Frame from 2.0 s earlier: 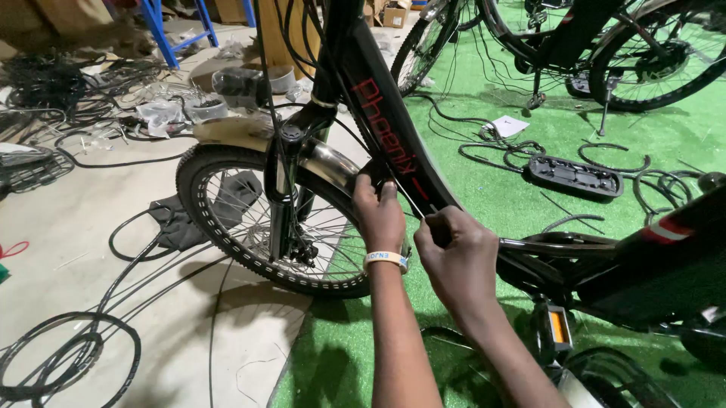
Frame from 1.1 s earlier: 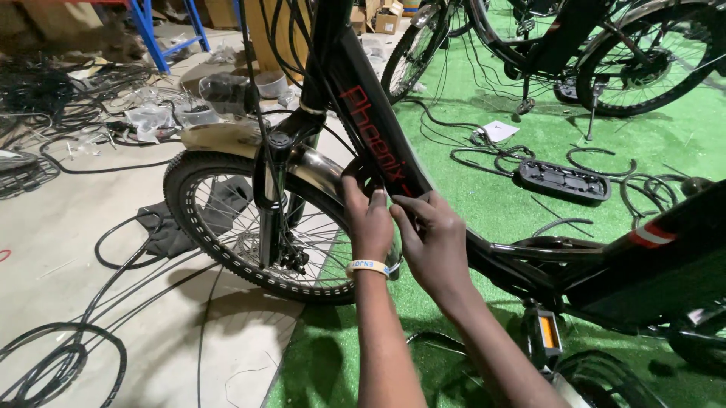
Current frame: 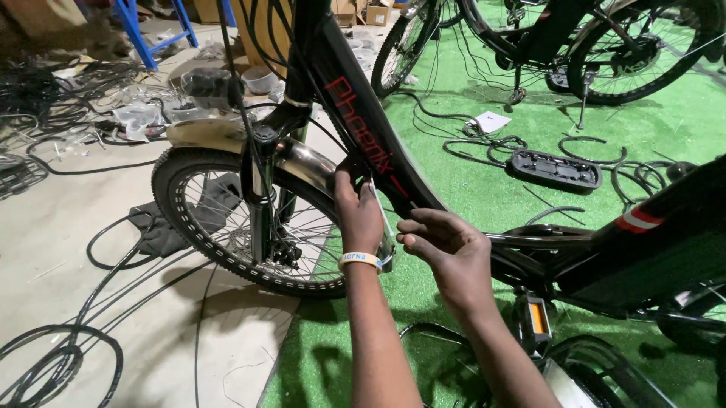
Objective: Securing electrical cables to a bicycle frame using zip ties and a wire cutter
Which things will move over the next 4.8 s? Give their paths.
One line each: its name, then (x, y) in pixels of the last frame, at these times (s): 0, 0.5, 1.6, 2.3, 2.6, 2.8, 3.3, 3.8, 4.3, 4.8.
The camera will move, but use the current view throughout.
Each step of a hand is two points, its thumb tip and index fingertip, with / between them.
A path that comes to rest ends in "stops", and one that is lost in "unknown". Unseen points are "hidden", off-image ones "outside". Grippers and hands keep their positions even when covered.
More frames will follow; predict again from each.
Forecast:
white zip tie: (380, 211) (381, 208) (378, 186) (375, 186) (379, 183) (375, 183) (365, 189) (371, 189) (368, 189) (375, 189)
left hand: (366, 190)/(358, 169) (365, 192)/(360, 172) (359, 187)/(361, 174) (360, 199)/(366, 197) (365, 196)/(368, 188) (361, 201)/(365, 194) (355, 202)/(362, 199) (360, 205)/(365, 199) (356, 204)/(362, 198) (362, 205)/(366, 201)
right hand: (401, 238)/(414, 211) (395, 211)/(399, 208) (376, 181)/(393, 197) (373, 202)/(376, 202) (382, 193)/(382, 192) (381, 192)/(384, 191) (358, 203)/(362, 202) (366, 210)/(373, 204) (364, 213)/(369, 208) (374, 210)/(380, 207)

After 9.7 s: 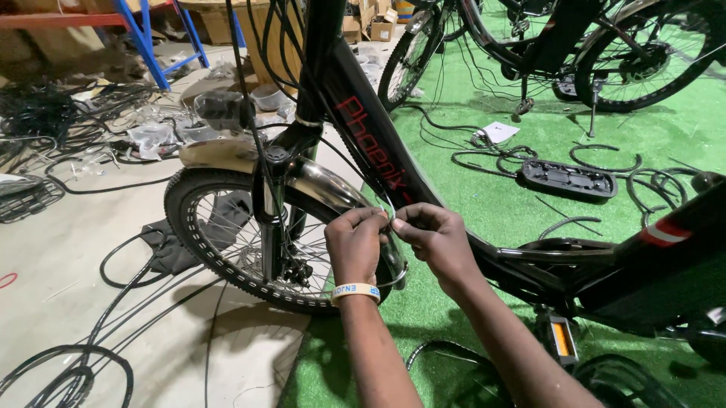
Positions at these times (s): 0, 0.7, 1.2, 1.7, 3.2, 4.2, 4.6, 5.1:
white zip tie: (391, 209) (392, 203) (388, 203) (386, 212) (384, 223) (382, 206) (377, 209) (370, 212)
left hand: (381, 218)/(384, 212) (383, 219)/(391, 219) (386, 225)/(392, 230) (388, 232)/(390, 247) (355, 213)/(352, 206) (361, 198)/(349, 185) (359, 196)/(351, 180) (390, 227)/(399, 236)
right hand: (395, 225)/(394, 221) (394, 223)/(396, 214) (387, 221)/(387, 214) (387, 229)/(390, 221) (375, 203)/(370, 201) (369, 220)/(354, 226) (351, 223)/(353, 233) (437, 305)/(439, 323)

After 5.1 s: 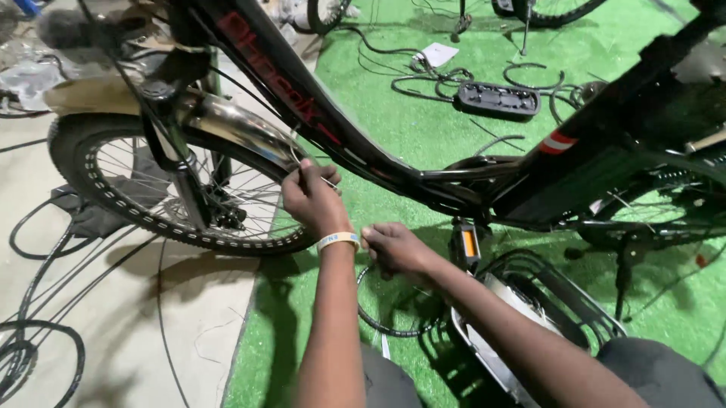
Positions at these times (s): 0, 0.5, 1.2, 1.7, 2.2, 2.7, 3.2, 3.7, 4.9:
white zip tie: (295, 150) (275, 160) stops
white zip tie: hidden hidden hidden hidden hidden hidden (544, 165) (408, 217) (381, 219)
white plastic bag with red and blue logo: (499, 317) (531, 344) (569, 383) (560, 350) (566, 353) (522, 351) stops
left hand: (306, 161)/(317, 169) (521, 185)/(520, 198) (577, 343)/(565, 334) (584, 337)/(578, 323) (567, 331)/(555, 313) (597, 310)/(565, 293) (437, 203)/(443, 208) (368, 194)/(364, 195) (353, 189)/(348, 190)
right hand: (364, 230)/(367, 246) (534, 302)/(543, 298) (553, 334)/(556, 322) (549, 375)/(555, 378) (566, 379)/(561, 372) (611, 280)/(623, 259) (540, 227)/(531, 217) (415, 255)/(412, 270) (394, 235)/(385, 251)

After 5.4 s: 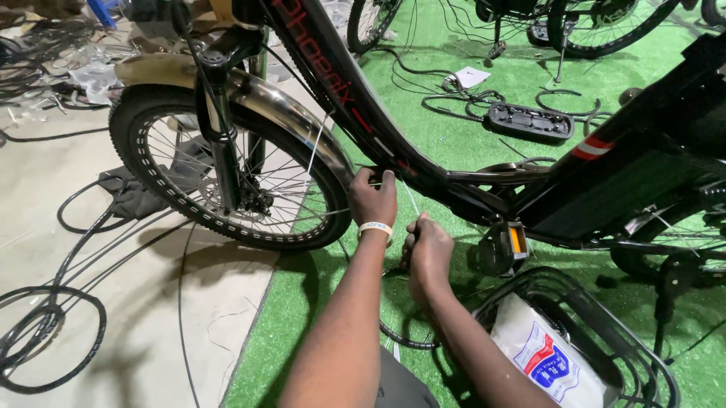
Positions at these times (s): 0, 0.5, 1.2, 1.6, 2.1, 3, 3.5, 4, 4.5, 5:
white zip tie: (412, 201) (410, 192) (405, 183) (391, 176) (403, 181) (400, 185) stops
left hand: (387, 174)/(383, 177) (390, 167)/(379, 164) (377, 179)/(377, 171) (383, 174)/(389, 168) (396, 190)/(398, 174) (394, 199)/(388, 196) (398, 193)/(391, 197) stops
right hand: (425, 216)/(411, 227) (422, 204)/(409, 216) (407, 191)/(401, 189) (402, 169)/(401, 173) (402, 192)/(405, 189) (403, 196)/(405, 195) stops

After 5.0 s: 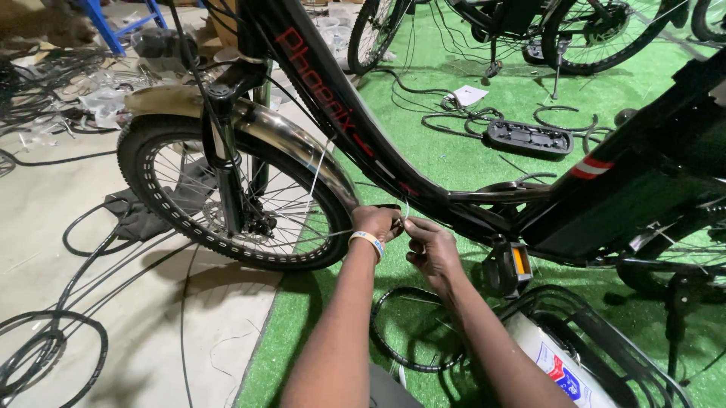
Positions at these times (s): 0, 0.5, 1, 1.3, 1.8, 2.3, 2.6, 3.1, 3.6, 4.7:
white zip tie: (406, 211) (407, 210) (404, 207) (404, 206) (400, 213) (403, 224) (399, 227) (403, 223) (407, 215) hidden
left hand: (402, 214)/(396, 215) (400, 212)/(392, 216) (396, 215)/(396, 214) (401, 217)/(398, 216) (397, 233)/(403, 222) (401, 237)/(413, 243) (395, 241)/(401, 249) (401, 248)/(403, 256) (391, 206)/(389, 204) (394, 206)/(389, 205)
right hand: (403, 222)/(405, 217) (403, 223)/(405, 217) (404, 217)/(407, 212) (402, 212)/(405, 207) (404, 206)/(401, 210) (402, 208)/(395, 207) (402, 211)/(397, 207) (400, 208)/(397, 218) (396, 219)/(394, 225) (393, 233)/(391, 246)

